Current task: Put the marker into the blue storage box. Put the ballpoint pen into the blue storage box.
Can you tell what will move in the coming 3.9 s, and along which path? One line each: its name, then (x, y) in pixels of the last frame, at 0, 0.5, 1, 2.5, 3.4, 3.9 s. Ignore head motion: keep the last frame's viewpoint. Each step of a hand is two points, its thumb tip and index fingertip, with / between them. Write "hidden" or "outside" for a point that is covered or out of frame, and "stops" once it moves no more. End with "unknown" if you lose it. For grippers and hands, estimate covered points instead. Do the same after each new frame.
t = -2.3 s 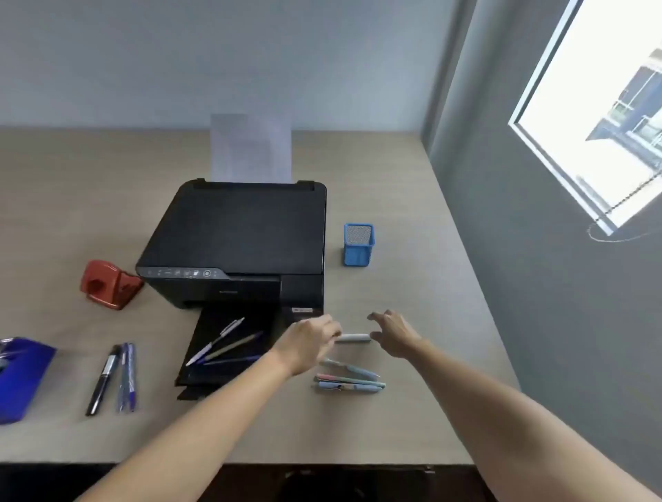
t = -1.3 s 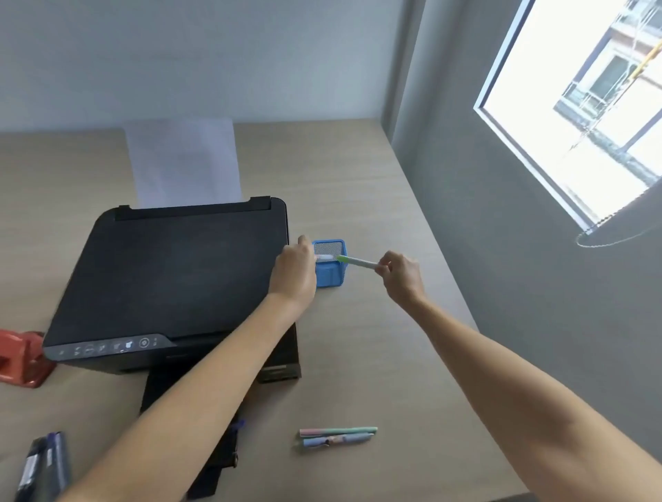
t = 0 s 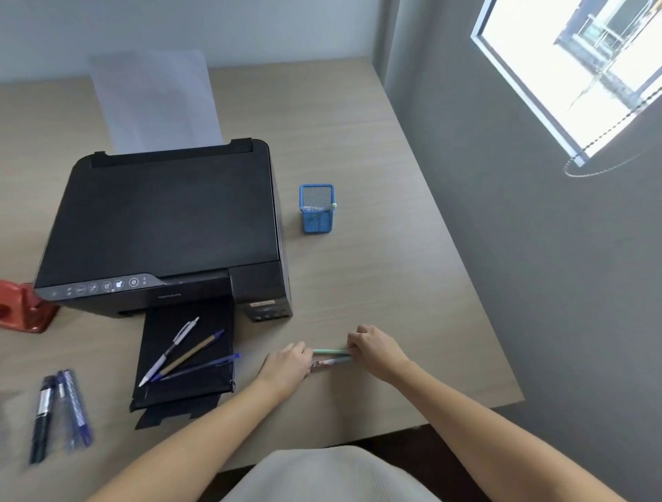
pink and green gel pen: (331, 352) (362, 278) (339, 198) hidden hidden hidden
pale blue patterned gel pen: (330, 362) (316, 204) (310, 203) hidden hidden hidden
bunch of white and tan ballpoint pens: (178, 353) (178, 353) (178, 353) (195, 339) (309, 192) hidden
blue ballpoint pen: (199, 367) (199, 367) (199, 367) (234, 364) (325, 186) hidden
left hand: (306, 366)/(303, 354) (290, 205)/(286, 206) (299, 200)/(299, 191) (183, 350)/(182, 347) (298, 183)/(306, 187) (251, 179)/(256, 163)
right hand: (353, 347)/(356, 349) (394, 300)/(391, 302) (363, 192)/(362, 195) (267, 358)/(263, 362) (341, 185)/(345, 193) (302, 161)/(303, 153)

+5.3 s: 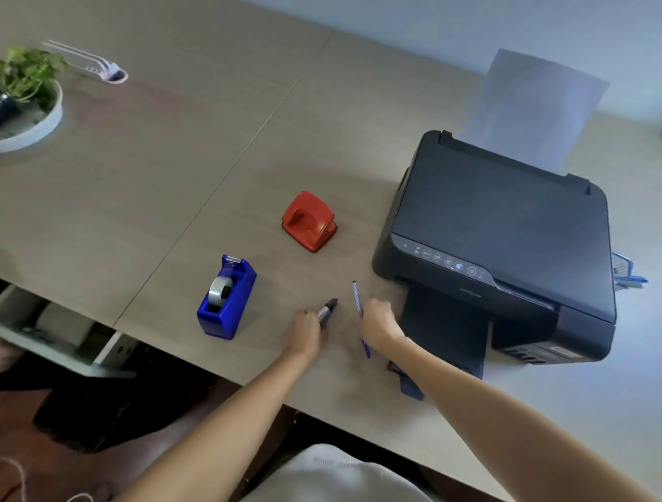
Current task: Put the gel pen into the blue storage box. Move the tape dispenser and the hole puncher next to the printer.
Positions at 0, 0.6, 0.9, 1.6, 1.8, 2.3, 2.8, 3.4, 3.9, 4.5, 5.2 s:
black marker and blue pen bunch: (325, 314) (476, 192) outside (647, 257) stops
blue and white capped pen: (360, 314) outside outside outside outside outside hidden hidden hidden hidden hidden
blue tape dispenser: (227, 297) (227, 297) (227, 297) (227, 297) (227, 297) (227, 297) (227, 297) (234, 293) (234, 281) (519, 216) (615, 328)
red hole puncher: (309, 220) (309, 220) (309, 220) (309, 220) (309, 220) (309, 220) (309, 220) (309, 220) (310, 211) (627, 156) outside
left hand: (324, 324)/(311, 321) (462, 213)/(473, 206) (652, 237)/(660, 237) (642, 231)/(600, 239) (628, 225)/(604, 245) (648, 210)/(604, 226) (555, 139)/(549, 156) (242, 305)/(234, 295) (246, 279)/(235, 278) (547, 224)/(532, 210) (646, 338)/(621, 322)
right hand: (361, 315)/(364, 316) outside outside outside/(636, 278) outside/(625, 274) outside/(650, 264) (638, 144)/(584, 160) (332, 210)/(338, 211) (317, 206)/(319, 209) outside outside

